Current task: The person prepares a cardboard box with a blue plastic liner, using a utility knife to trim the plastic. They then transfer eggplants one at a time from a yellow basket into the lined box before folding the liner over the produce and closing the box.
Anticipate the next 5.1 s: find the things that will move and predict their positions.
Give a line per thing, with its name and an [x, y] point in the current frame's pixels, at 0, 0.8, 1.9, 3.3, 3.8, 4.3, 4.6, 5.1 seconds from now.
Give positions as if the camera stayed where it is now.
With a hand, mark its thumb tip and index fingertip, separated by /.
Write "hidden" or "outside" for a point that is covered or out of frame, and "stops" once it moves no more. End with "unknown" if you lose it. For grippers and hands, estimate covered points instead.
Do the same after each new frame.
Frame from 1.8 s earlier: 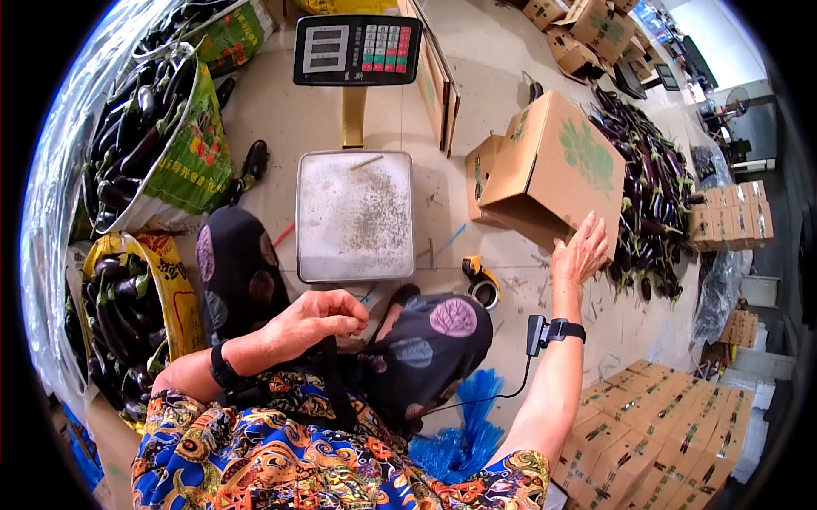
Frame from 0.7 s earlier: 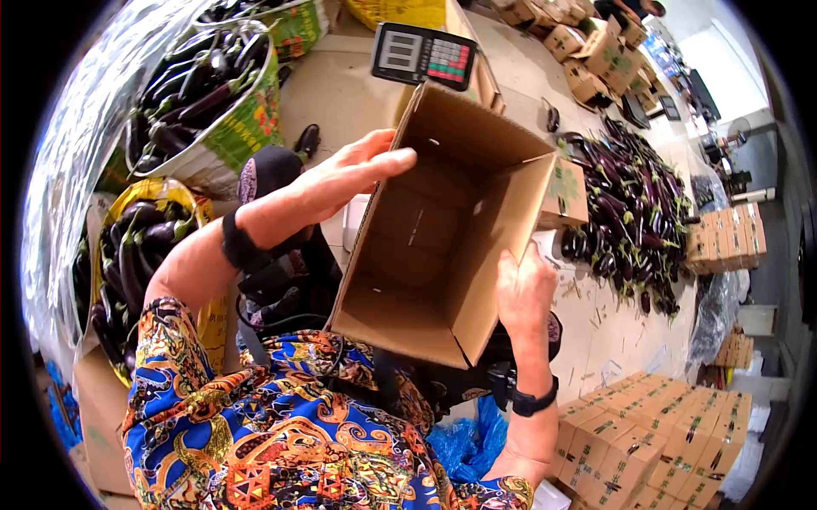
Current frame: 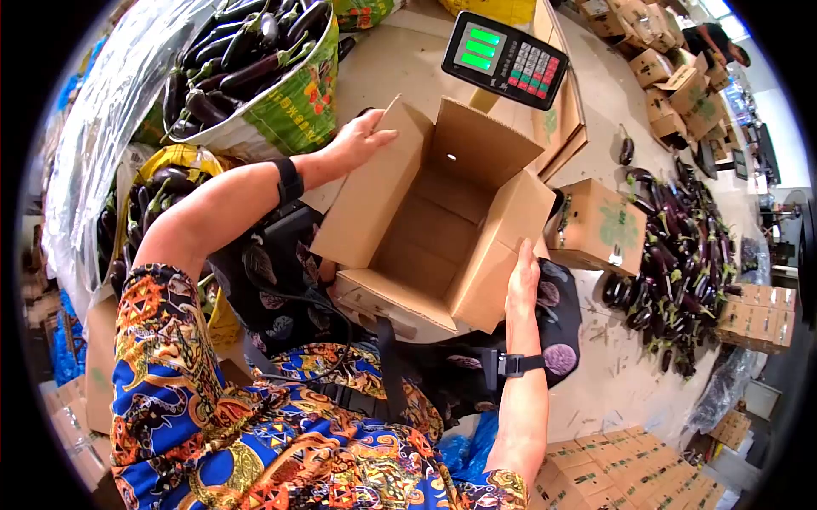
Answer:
open cardboard box: [437, 219] [433, 231] [405, 153] [424, 137] stops
pile of blue plastic bags: [470, 449] [470, 449] [442, 476] [438, 480] [428, 465] [435, 457] [439, 452] [427, 430]
metal utility knife: hidden hidden hidden [444, 492] [442, 484] [440, 474] [439, 469] [447, 471]
left hand: [392, 133]/[392, 119] [402, 164]/[385, 145] [395, 156]/[396, 117] [396, 131]/[406, 102] [408, 155]/[407, 126] [403, 151]/[403, 120] stops
right hand: [527, 241]/[520, 238] [503, 275]/[519, 266] [428, 463]/[427, 487] [436, 488]/[434, 489] [408, 475]/[408, 473] [399, 447]/[403, 442] [428, 472]/[428, 471] [406, 454]/[405, 455]

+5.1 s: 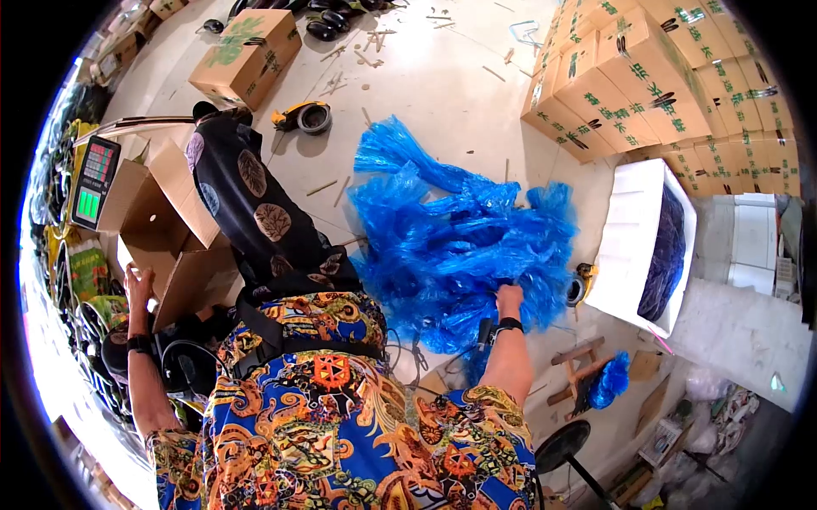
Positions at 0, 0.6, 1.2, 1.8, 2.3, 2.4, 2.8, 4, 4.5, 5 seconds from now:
blue plastic liner bag: [406, 156] [406, 156] [406, 156] [397, 150] [352, 140] [288, 109] [172, 123] [211, 251] [201, 268] [188, 241]
pile of blue plastic bags: [462, 261] [468, 211] stops
metal utility knife: [505, 255] [502, 246] [364, 189] [316, 175] [316, 175] [316, 175] [316, 175] [316, 175] [316, 175] [287, 153]
left hand: [149, 268]/[134, 261] [152, 266]/[140, 253] [179, 284]/[174, 267] [178, 294]/[176, 275] [158, 242]/[159, 217] [175, 214]/[170, 174] [120, 199]/[123, 193] [176, 299]/[180, 286] [190, 310]/[194, 294] [152, 289]/[147, 270]
right hand: [498, 291]/[502, 291] [513, 271]/[515, 266] [373, 202]/[372, 200] [409, 173]/[410, 163] [344, 113]/[345, 109] [263, 84]/[259, 82] [124, 138]/[117, 122] [371, 156]/[383, 149] [339, 173]/[342, 162] [317, 179]/[327, 179]

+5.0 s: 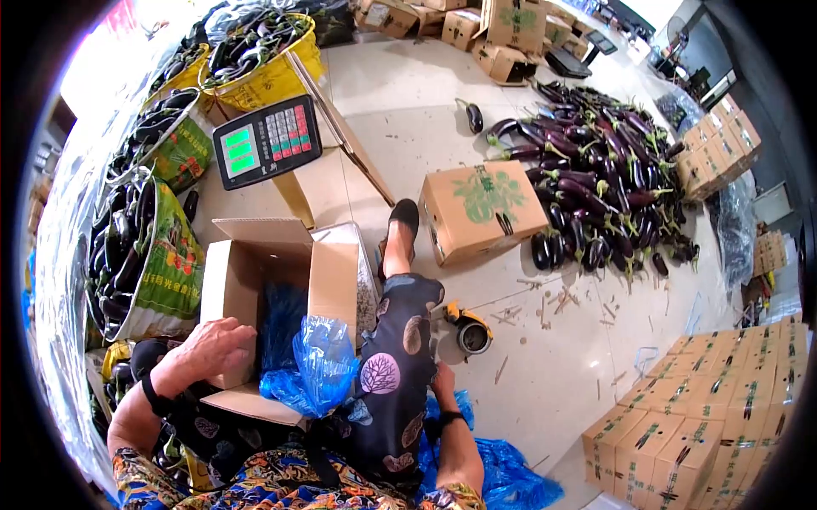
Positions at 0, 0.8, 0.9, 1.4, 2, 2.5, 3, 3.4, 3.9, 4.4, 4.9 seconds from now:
metal utility knife: [435, 353] [473, 340] [442, 320] [408, 351] [406, 346] [420, 344] [459, 362] [460, 365] [465, 373] [463, 377] [462, 387]
left hand: [243, 357]/[251, 335] [360, 383]/[372, 351] [403, 371]/[406, 332] [397, 356]/[417, 360] [390, 360]/[420, 372] [404, 364]/[426, 373] [315, 337]/[331, 338] [311, 345]/[325, 345] [311, 351]/[322, 349] unknown
right hand: [426, 367]/[431, 371] [452, 376]/[450, 361] [418, 373]/[430, 357] [418, 375]/[386, 376] [410, 364]/[390, 383] [425, 366]/[402, 384] [459, 374]/[441, 386] [458, 373]/[443, 380] [463, 381]/[449, 385] [462, 385]/[447, 392] [459, 394]/[446, 399]

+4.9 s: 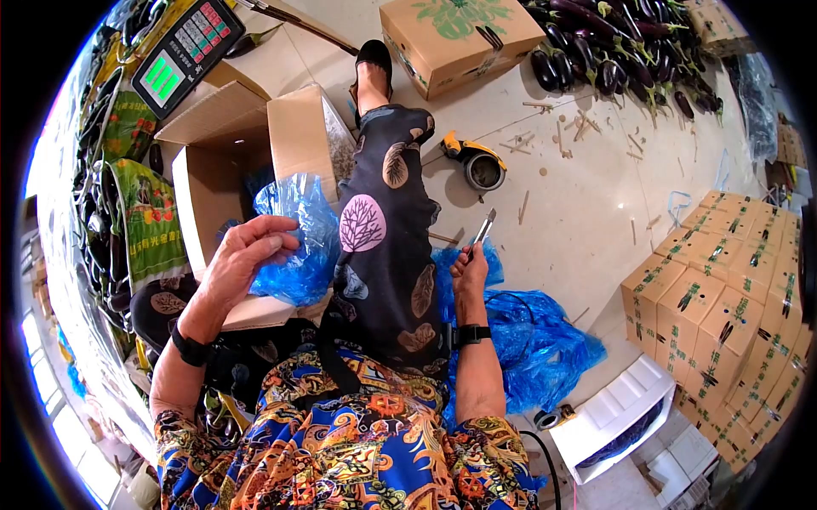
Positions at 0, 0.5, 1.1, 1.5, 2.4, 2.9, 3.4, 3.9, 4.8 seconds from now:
blue plastic liner bag: [300, 242] [300, 242] [300, 242] [300, 242] [289, 243] [287, 218] [301, 231] [300, 199] [245, 175]
left hand: [278, 236]/[293, 226] [278, 237]/[293, 228] [281, 242]/[293, 229] [275, 240]/[288, 230] [242, 200]/[245, 194] [246, 196]/[213, 146] [223, 189]/[222, 170] [214, 168]/[218, 164] [127, 167]/[128, 165]
right hand: [480, 240]/[466, 249] [477, 236]/[463, 239] [479, 235]/[466, 233] [491, 221]/[480, 225] [251, 194]/[251, 143] [248, 258]/[252, 250] [338, 322]/[350, 251] [297, 154]/[300, 148] [302, 35]/[308, 46]

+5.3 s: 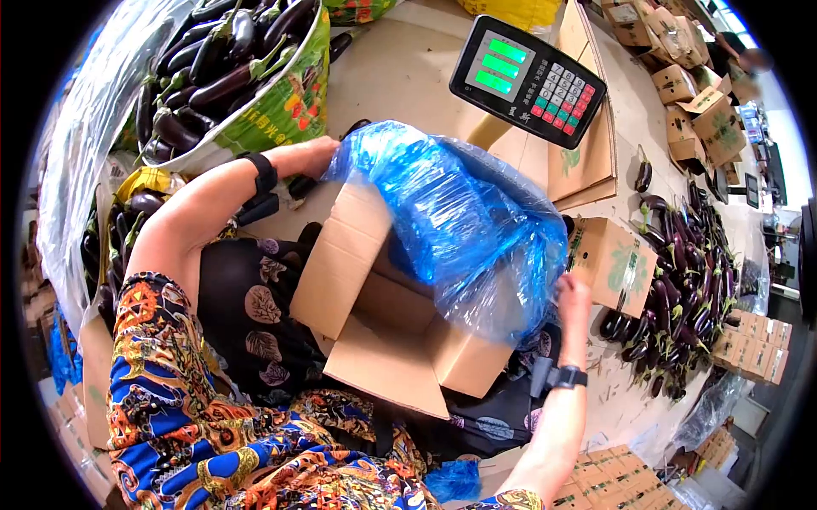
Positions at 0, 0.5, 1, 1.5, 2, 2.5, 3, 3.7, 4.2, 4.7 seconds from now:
open cardboard box: [408, 293] [408, 293] [408, 293] [408, 293] [434, 274] [437, 265] [415, 282] [431, 280] stops
blue plastic liner bag: [460, 223] [475, 228] [448, 289] [432, 264] [435, 269] [434, 265] [409, 283] [432, 279] [427, 283] [437, 271]
left hand: [332, 171]/[336, 167] [370, 219]/[449, 154] [341, 275]/[338, 270] [326, 360]/[345, 352] [299, 234]/[319, 212] [361, 228]/[366, 204] [315, 243]/[333, 238] [336, 246]/[352, 241] [338, 245]/[355, 238] [326, 246]/[337, 248]
right hand: [561, 279]/[560, 278] [477, 263]/[488, 236] [469, 400]/[468, 392] [436, 375]/[437, 363] [501, 315]/[539, 296] [483, 304]/[523, 281] [454, 328]/[485, 315] [397, 297]/[399, 295] [389, 315]/[392, 312] [417, 294]/[416, 292]

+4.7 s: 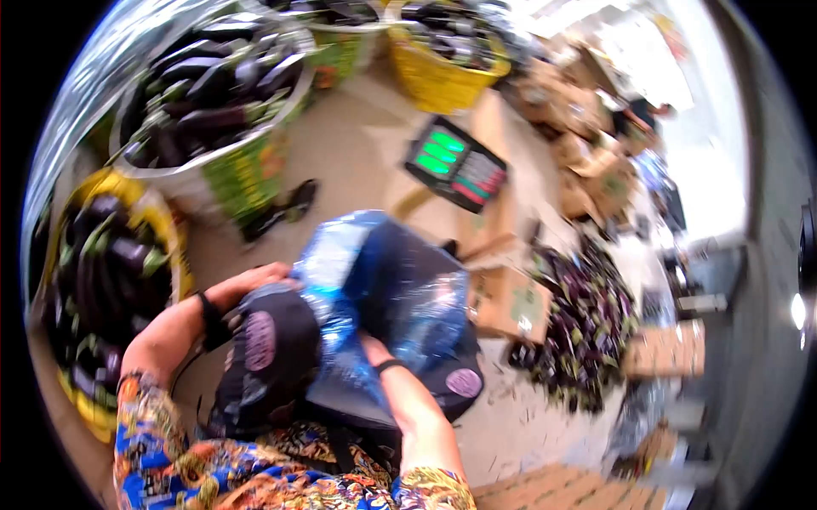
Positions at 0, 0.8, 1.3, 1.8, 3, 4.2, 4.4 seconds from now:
blue plastic liner bag: [377, 312] [400, 299] [399, 302] [392, 303] [379, 301] stops
large purple eggplant: [92, 274] [92, 274] [92, 274] [92, 274] [113, 292] [310, 249] [379, 309]
left hand: [299, 286]/[303, 290] [232, 317]/[236, 311] [235, 320]/[239, 318] [219, 329]/[225, 323] [93, 284]/[118, 274] [260, 328]/[275, 224] [202, 270]/[223, 244]
right hand: [352, 337]/[350, 337] [373, 318]/[371, 313] [365, 328]/[361, 322] [354, 331]/[348, 324] [363, 345]/[352, 337] [326, 267]/[328, 231] [395, 298]/[373, 285]

